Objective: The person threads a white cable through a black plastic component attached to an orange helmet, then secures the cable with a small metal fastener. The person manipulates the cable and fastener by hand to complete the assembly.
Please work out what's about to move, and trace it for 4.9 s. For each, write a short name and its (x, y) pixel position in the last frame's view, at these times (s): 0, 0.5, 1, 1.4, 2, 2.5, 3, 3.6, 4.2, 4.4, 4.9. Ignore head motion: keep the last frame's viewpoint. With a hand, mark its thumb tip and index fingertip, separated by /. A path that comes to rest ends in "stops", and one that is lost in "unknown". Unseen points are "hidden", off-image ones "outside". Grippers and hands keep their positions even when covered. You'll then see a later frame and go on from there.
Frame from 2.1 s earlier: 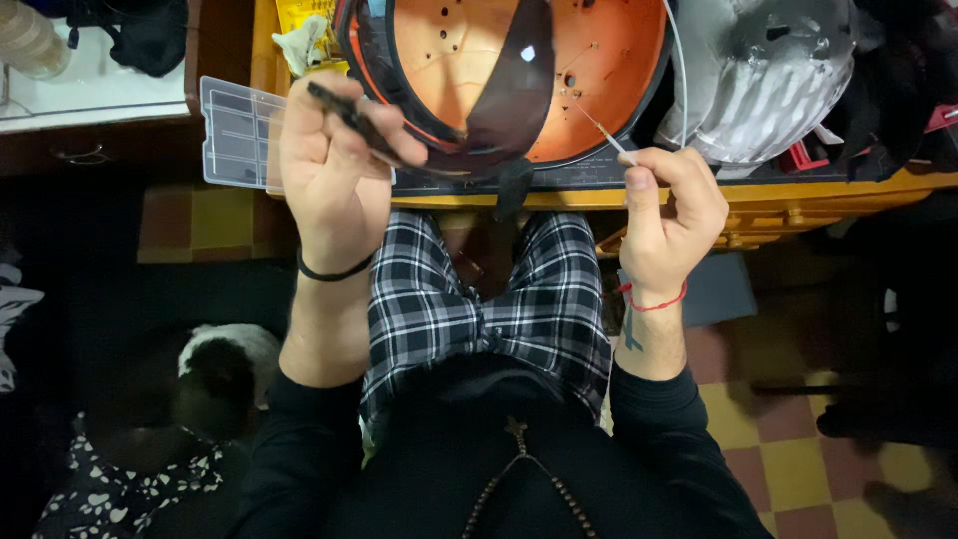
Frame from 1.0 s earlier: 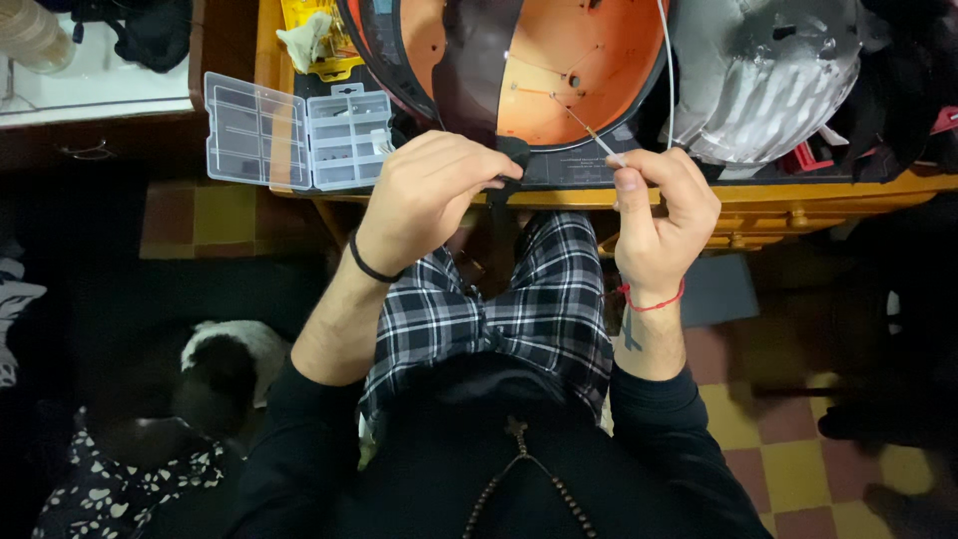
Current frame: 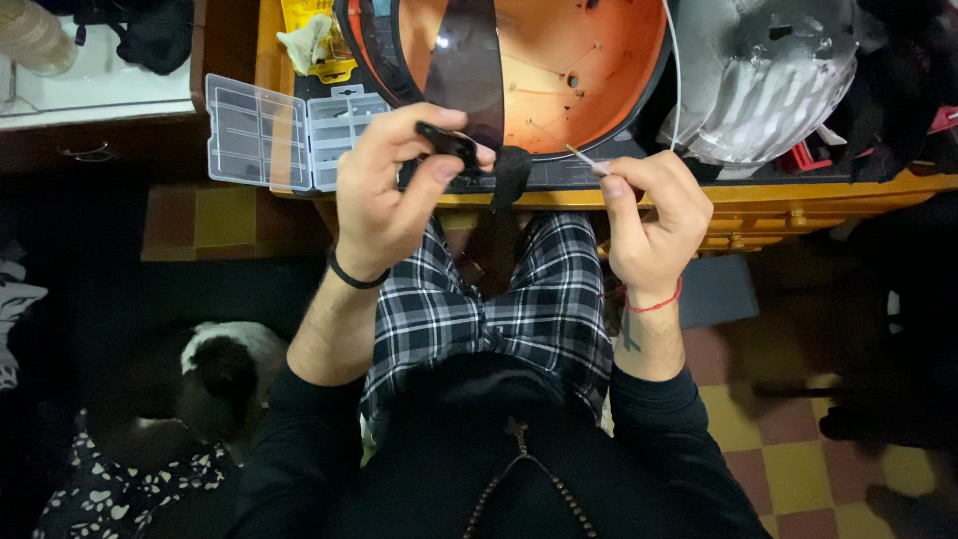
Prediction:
dark tinted helmet visor: (464, 67) (450, 66) (469, 66) (464, 65) (464, 65) (462, 65) (460, 67) (438, 64) (409, 65) stops
left hand: (455, 150)/(452, 110) (524, 163)/(528, 121) (486, 159)/(494, 137) (499, 148)/(506, 144) (495, 152)/(501, 154) (498, 156)/(502, 165) (499, 163)/(501, 169) (510, 170)/(509, 130) (526, 171)/(529, 134) (526, 175)/(529, 138) (531, 186)/(540, 157)
right hand: (606, 167)/(597, 162) (602, 181)/(592, 174) (588, 185)/(579, 180) (584, 189)/(574, 182) (540, 175)/(534, 168) (528, 170)/(523, 171) (524, 172)/(516, 169) (542, 164)/(533, 158) (546, 174)/(538, 157) (553, 178)/(540, 160) (565, 187)/(544, 181)

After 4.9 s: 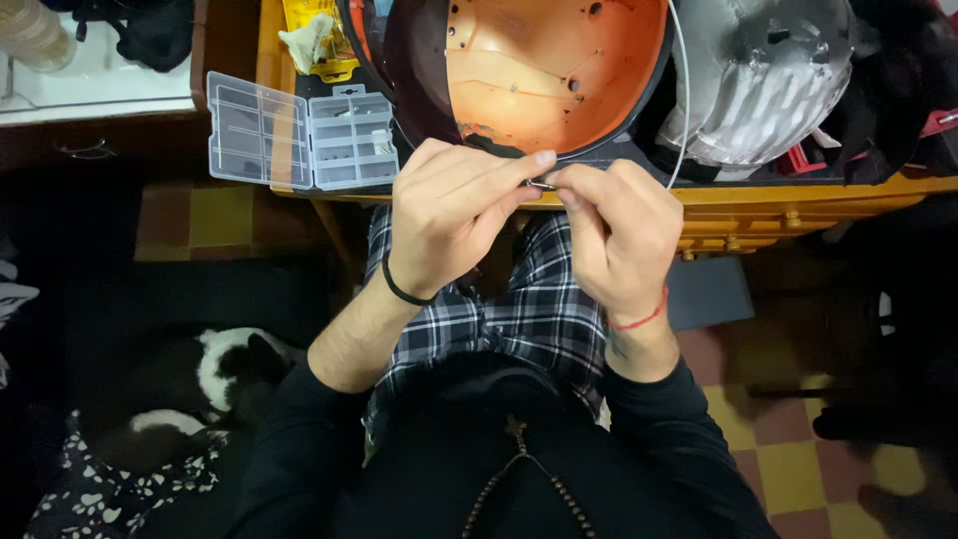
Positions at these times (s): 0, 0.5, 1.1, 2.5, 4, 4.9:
dark tinted helmet visor: (416, 67) (410, 74) (442, 71) (456, 71) (401, 82) (457, 67)
white cable with metal tip: (687, 93) (678, 95) (686, 95) (704, 97) (686, 95) (707, 103)
left hand: (536, 185)/(546, 155) (536, 191)/(551, 177) (533, 195)/(538, 164) (518, 179)/(533, 168) (501, 183)/(537, 188) (482, 183)/(538, 124)
right hand: (570, 185)/(549, 180) (577, 185)/(559, 201) (570, 200)/(560, 193) (549, 180)/(546, 181) (541, 191)/(541, 180) (549, 174)/(548, 185)

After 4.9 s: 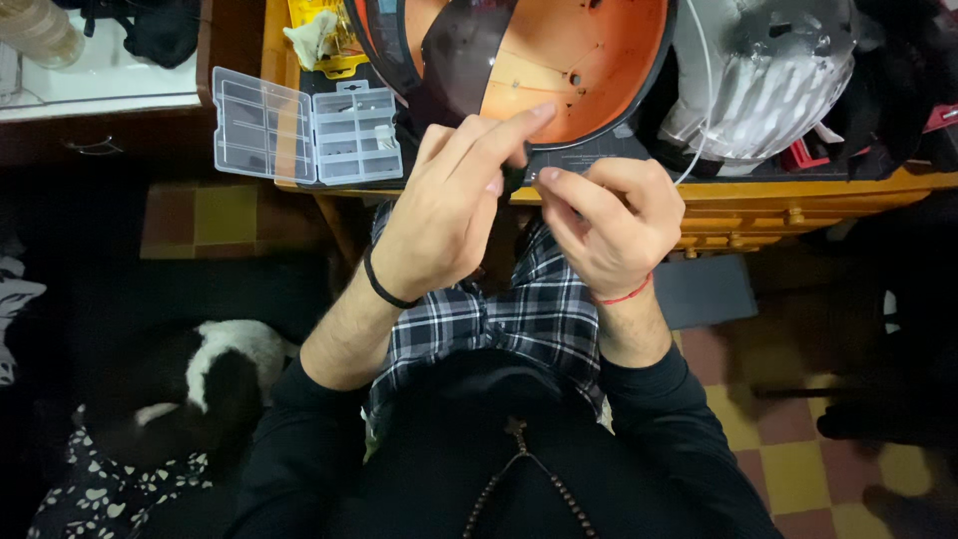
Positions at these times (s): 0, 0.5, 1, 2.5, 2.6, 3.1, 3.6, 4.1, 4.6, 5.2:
dark tinted helmet visor: (461, 57) (477, 58) (470, 57) (403, 70) (385, 70) (363, 69) (364, 62) (356, 57) (337, 65) (397, 57)
white cable with metal tip: (709, 93) (690, 87) (663, 74) (707, 87) (699, 84) (670, 78) stops
left hand: (485, 174)/(541, 114) (500, 168)/(510, 141) (523, 176)/(534, 180) (534, 177)/(538, 155) (532, 174)/(543, 160) (510, 157)/(539, 147) (513, 142)/(520, 150) (510, 131)/(515, 141) (509, 135)/(521, 141) (512, 144)/(523, 142)
right hand: (552, 166)/(551, 175) (516, 242)/(519, 233) (519, 183)/(533, 177) (561, 163)/(559, 159) (556, 164)/(555, 162) (541, 177)/(550, 178) (534, 169)/(544, 183) (532, 163)/(539, 173) (532, 161)/(537, 171) (527, 145)/(544, 181)

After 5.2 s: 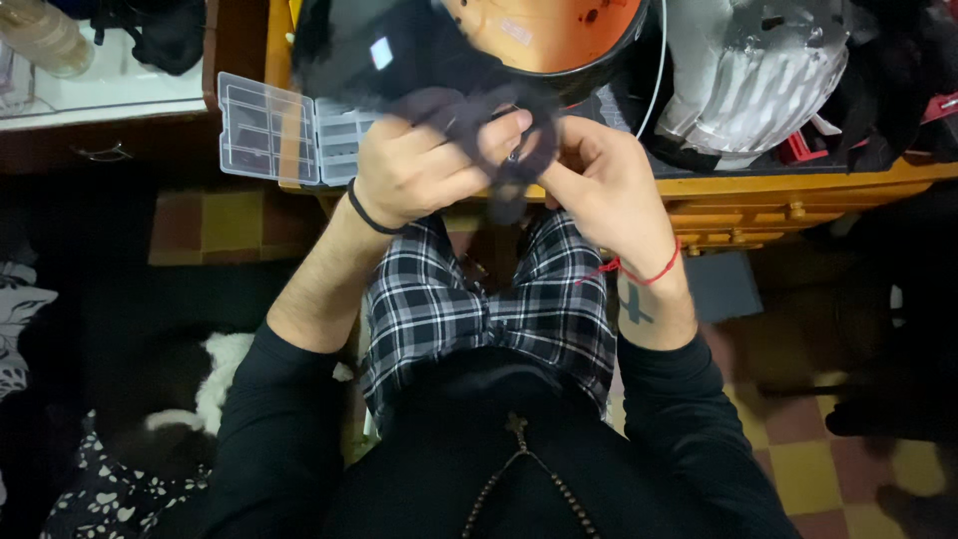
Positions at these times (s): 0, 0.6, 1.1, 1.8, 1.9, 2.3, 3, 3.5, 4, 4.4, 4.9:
dark tinted helmet visor: (392, 63) (415, 39) (343, 50) (324, 64) (323, 66) (433, 185) (497, 261) (516, 265) (480, 259) (540, 243) (570, 239)
white cable with metal tip: (660, 75) (666, 68) (698, 65) (689, 69) (688, 69) (682, 67) (671, 72) (665, 81) (623, 126) (626, 123) (630, 117)
left hand: (505, 145)/(516, 142) (519, 132)/(522, 134) (498, 149)/(521, 133) (477, 154)/(501, 138) (484, 156)/(497, 143) (479, 218)/(469, 149) (508, 227)/(514, 194) (505, 231)/(511, 209) (491, 223)/(495, 203) (504, 202)/(500, 192) (506, 171)/(514, 170)
right hand: (521, 146)/(538, 180) (522, 164)/(529, 161) (537, 156)/(545, 148) (539, 163)/(541, 152) (533, 156)/(543, 154) (529, 181)/(548, 173) (514, 194)/(560, 194) (511, 223)/(535, 205) (476, 285)/(514, 271) (553, 274)/(571, 264) (573, 277)/(604, 235)

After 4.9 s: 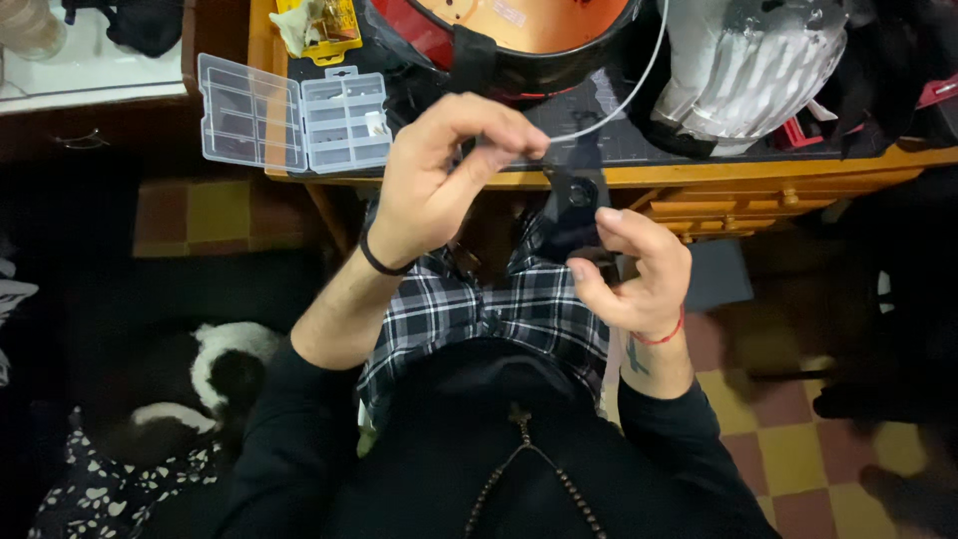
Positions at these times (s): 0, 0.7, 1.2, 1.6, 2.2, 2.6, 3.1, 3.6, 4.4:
dark tinted helmet visor: (572, 217) (770, 204) (812, 210) (832, 207) (839, 172) (805, 117) (617, 206) (532, 227) (503, 199)
white cable with metal tip: (641, 82) (659, 100) (657, 99) (653, 99) (650, 99) (642, 93) (652, 92) (652, 95) (653, 57)
left hand: (509, 143)/(518, 141) (537, 151)/(544, 149) (536, 157)/(549, 159) (557, 170)/(570, 176) (560, 180)/(581, 178) (547, 161)/(576, 165) (530, 185)/(548, 133) (541, 223)/(542, 138) (510, 195)/(518, 136)
right hand: (575, 257)/(607, 213) (605, 214)/(584, 219) (600, 202)/(576, 204) (603, 200)/(589, 207) (620, 199)/(600, 204) (635, 187)/(622, 196) (617, 251)/(639, 204) (556, 232)/(563, 188) (546, 156)/(531, 159)

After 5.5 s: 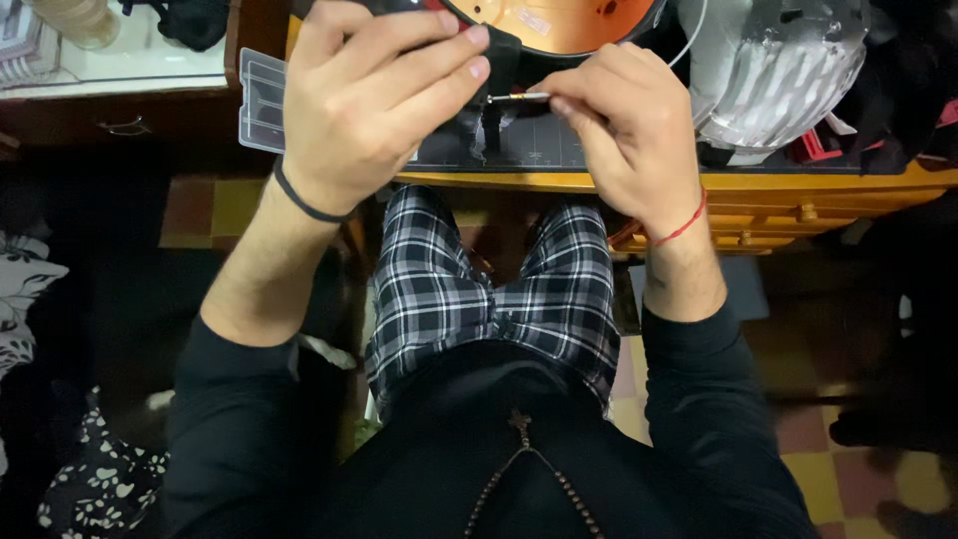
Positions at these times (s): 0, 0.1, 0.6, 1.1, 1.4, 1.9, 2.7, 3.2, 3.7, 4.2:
dark tinted helmet visor: (392, 12) (376, 13) (294, 15) (102, 37) (172, 77) (206, 17) (308, 30) (330, 31) (305, 34) hidden
left hand: (480, 55)/(483, 59) (470, 49)/(478, 52) (458, 46)/(474, 41) (461, 45)/(468, 54) (474, 46)/(470, 53) (471, 65)/(479, 70) (487, 69)/(493, 78) (485, 90)/(484, 99) (487, 123)/(468, 109) (492, 121)/(455, 103)
right hand: (560, 91)/(536, 97) (552, 86)/(536, 94) (540, 80)/(523, 92) (539, 82)/(521, 102) (536, 85)/(523, 106) (505, 80)/(519, 81) (524, 85)/(534, 107) (511, 101)/(519, 111) (506, 95)/(497, 93) (492, 94)/(502, 101)

